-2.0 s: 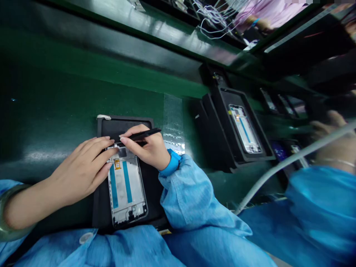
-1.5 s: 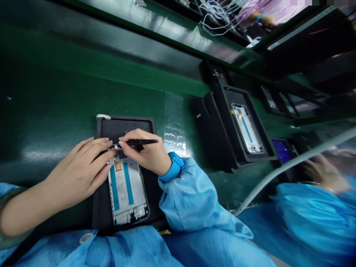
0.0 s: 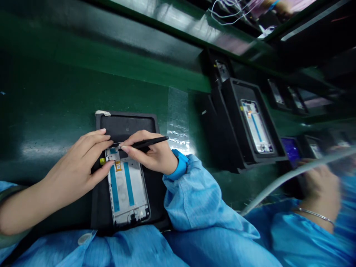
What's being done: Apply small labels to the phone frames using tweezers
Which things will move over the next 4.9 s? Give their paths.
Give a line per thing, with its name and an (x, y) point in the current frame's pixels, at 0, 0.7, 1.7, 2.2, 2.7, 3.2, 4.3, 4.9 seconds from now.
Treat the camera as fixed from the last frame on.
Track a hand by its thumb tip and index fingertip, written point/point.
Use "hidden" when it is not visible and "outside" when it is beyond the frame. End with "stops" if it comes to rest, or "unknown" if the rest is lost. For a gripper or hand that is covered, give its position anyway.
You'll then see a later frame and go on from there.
black tweezers: (145, 143) (149, 140) (144, 137) (146, 132) (144, 133) (143, 135) (144, 136) (149, 134)
left hand: (112, 162)/(113, 143) (113, 157)/(115, 147) (112, 147)/(116, 148) (110, 167)/(110, 156) (111, 166)/(110, 156) (109, 165)/(118, 153) (110, 165)/(118, 148) (111, 169)/(120, 148)
right hand: (124, 149)/(123, 146) (129, 144)/(130, 142) (126, 142)/(126, 137) (126, 138)/(128, 135) (124, 138)/(125, 137) (124, 140)/(123, 138) (125, 139)/(124, 138) (127, 139)/(127, 136)

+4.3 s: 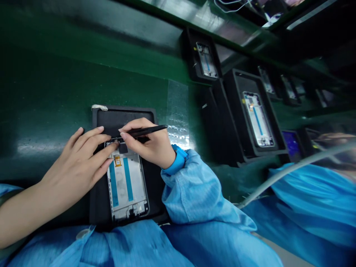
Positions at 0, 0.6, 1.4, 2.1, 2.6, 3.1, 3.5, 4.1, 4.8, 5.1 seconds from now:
black tweezers: (142, 131) (147, 129) (138, 132) (136, 133) (135, 102) (134, 128) (133, 156) (132, 222) (221, 163) (215, 163)
black tray with phone frame: (126, 168) (126, 168) (126, 168) (126, 168) (131, 164) (59, 17) stops
black tray with phone frame: (204, 59) (204, 59) (204, 59) (204, 59) (204, 59) (211, 25) (206, 35) (124, 155) (112, 159) (104, 148)
left hand: (108, 161)/(116, 144) (110, 164)/(118, 144) (110, 165)/(117, 144) (110, 164)/(115, 144) (115, 161)/(121, 141) (102, 118)/(96, 99) (97, 103)/(94, 90) (114, 118)/(105, 87) (129, 143)/(128, 108) (175, 192)/(184, 170)
right hand: (123, 134)/(122, 133) (125, 134)/(125, 131) (118, 136)/(119, 133) (119, 135)/(120, 134) (145, 101)/(143, 97) (173, 64)/(179, 58) (196, 63)/(187, 65) (136, 214)/(135, 200) (213, 156)/(207, 156) (204, 155)/(201, 157)

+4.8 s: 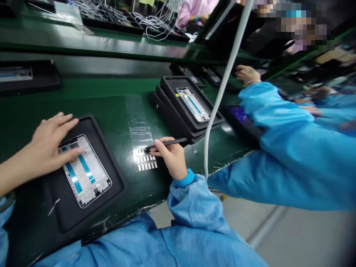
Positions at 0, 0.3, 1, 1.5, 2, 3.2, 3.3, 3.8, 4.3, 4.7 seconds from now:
black tweezers: (166, 144) (164, 145) (177, 146) (174, 145) (170, 146) (90, 123) (87, 123) (86, 124) (88, 125) (83, 126)
black tray with phone frame: (83, 172) (76, 165) (76, 165) (76, 165) (76, 165) (95, 175) (94, 178) (91, 178) (86, 176) (86, 176)
clear plastic label sheet: (141, 136) (141, 136) (145, 134) (144, 131) (143, 131) (134, 118) stops
small white label: hidden hidden hidden (145, 152) (143, 151) (74, 137) (69, 140) (73, 144) (75, 144) (68, 145)
left hand: (81, 147)/(78, 122) (135, 180)/(142, 160) (144, 154)/(146, 154) (141, 149)/(143, 152) (141, 150)/(143, 153) (77, 171)/(69, 148) (76, 174)/(71, 153) (52, 139)/(45, 127) (1, 124)/outside (66, 163)/(57, 141)
right hand: (155, 140)/(158, 142) (152, 142)/(156, 145) (170, 139)/(170, 143) (166, 140)/(167, 144) (161, 140)/(161, 138) (76, 122)/(83, 121) (70, 125)/(79, 124) (69, 128)/(77, 127) (72, 128)/(80, 127) (64, 130)/(74, 128)

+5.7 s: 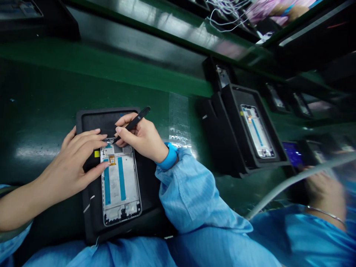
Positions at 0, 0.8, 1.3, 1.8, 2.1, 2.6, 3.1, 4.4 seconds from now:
black tweezers: (132, 124) (132, 125) (141, 122) (136, 128) (134, 131) (137, 128) (130, 132) (127, 136)
left hand: (105, 164)/(107, 147) (104, 162)/(112, 149) (109, 161)/(112, 147) (109, 161)/(114, 145) (109, 161)/(113, 145) (109, 162)/(113, 145) (109, 162)/(113, 145) (110, 162)/(112, 143)
right hand: (113, 130)/(117, 124) (114, 131)/(116, 126) (121, 123)/(124, 116) (119, 131)/(118, 122) (119, 133)/(115, 125) (118, 132)/(117, 123) (115, 133)/(112, 125) (119, 130)/(114, 127)

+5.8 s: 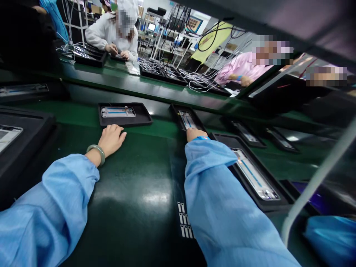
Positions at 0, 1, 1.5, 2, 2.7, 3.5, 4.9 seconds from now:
black tweezers: hidden outside (217, 217) (208, 212) (210, 207) (141, 166) (150, 161)
black tray with phone frame: hidden (144, 203) (133, 220) (133, 220) (133, 220) (127, 234) (129, 232)
small white label: hidden hidden hidden (186, 210) (185, 206) (121, 178) (121, 180)
left hand: (127, 137)/(124, 130) (129, 188)/(118, 160) (155, 225)/(160, 195) (183, 242)/(183, 223) (182, 225)/(181, 210) (114, 209)/(114, 186) (114, 204)/(120, 186)

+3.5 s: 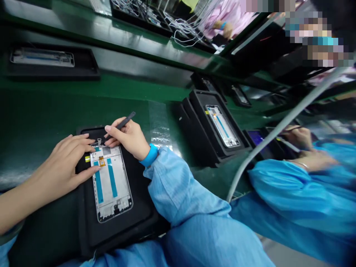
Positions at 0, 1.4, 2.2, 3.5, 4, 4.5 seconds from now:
black tweezers: (119, 126) (129, 120) (117, 132) (111, 134) (112, 134) (143, 116)
black tray with phone frame: (114, 187) (114, 185) (114, 185) (114, 185) (114, 185) (124, 177)
left hand: (97, 170)/(95, 152) (97, 167)/(101, 151) (97, 167)/(102, 148) (97, 167)/(102, 149) (98, 167)/(101, 147) (152, 171)/(136, 158)
right hand: (104, 125)/(111, 128) (110, 121)/(117, 123) (104, 135)/(104, 130) (98, 136)/(97, 130) (100, 135)/(98, 132) (124, 119)/(126, 114)

